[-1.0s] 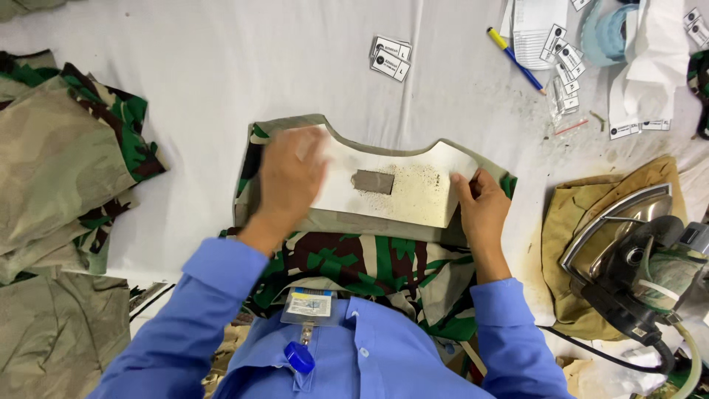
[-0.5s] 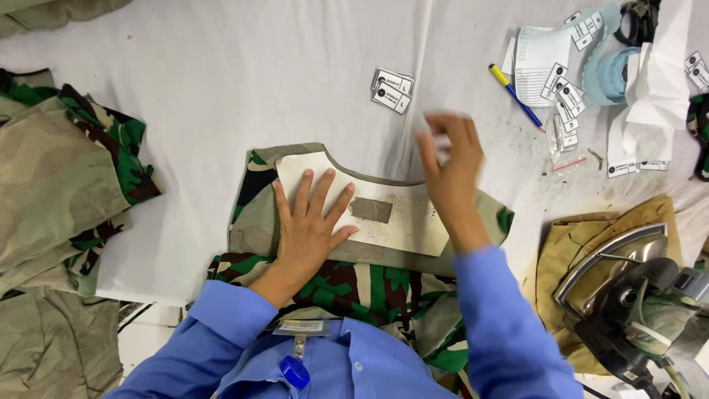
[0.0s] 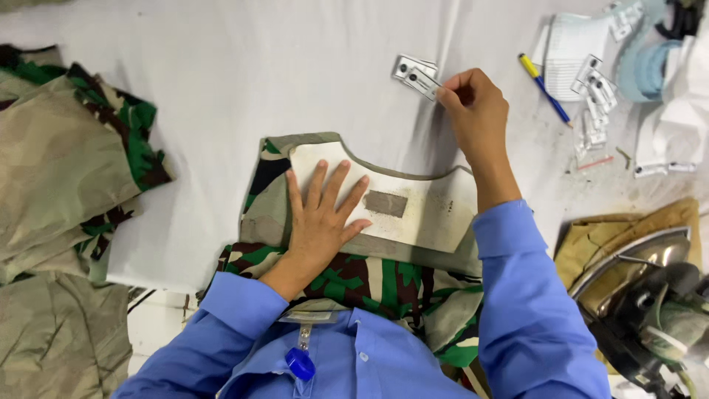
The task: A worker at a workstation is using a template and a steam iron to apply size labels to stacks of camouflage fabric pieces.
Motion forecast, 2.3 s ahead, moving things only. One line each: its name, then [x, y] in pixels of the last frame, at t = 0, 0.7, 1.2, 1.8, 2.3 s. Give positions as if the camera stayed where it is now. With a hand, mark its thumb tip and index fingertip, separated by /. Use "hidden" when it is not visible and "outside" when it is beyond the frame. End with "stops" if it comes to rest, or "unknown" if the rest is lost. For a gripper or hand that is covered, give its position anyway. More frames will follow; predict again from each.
white size label marked L: [422, 83] [434, 134] [435, 137] [444, 203] [384, 205]
white size label marked L: hidden [466, 132] [477, 119] stops
left hand: [371, 227]/[368, 182] [373, 224]/[369, 184] [371, 225]/[368, 187] [370, 227]/[368, 186] [357, 234]/[371, 202]
right hand: [444, 97]/[446, 100] [490, 141]/[488, 144] [450, 147]/[456, 135] [456, 214]/[450, 213] [393, 212]/[399, 198]

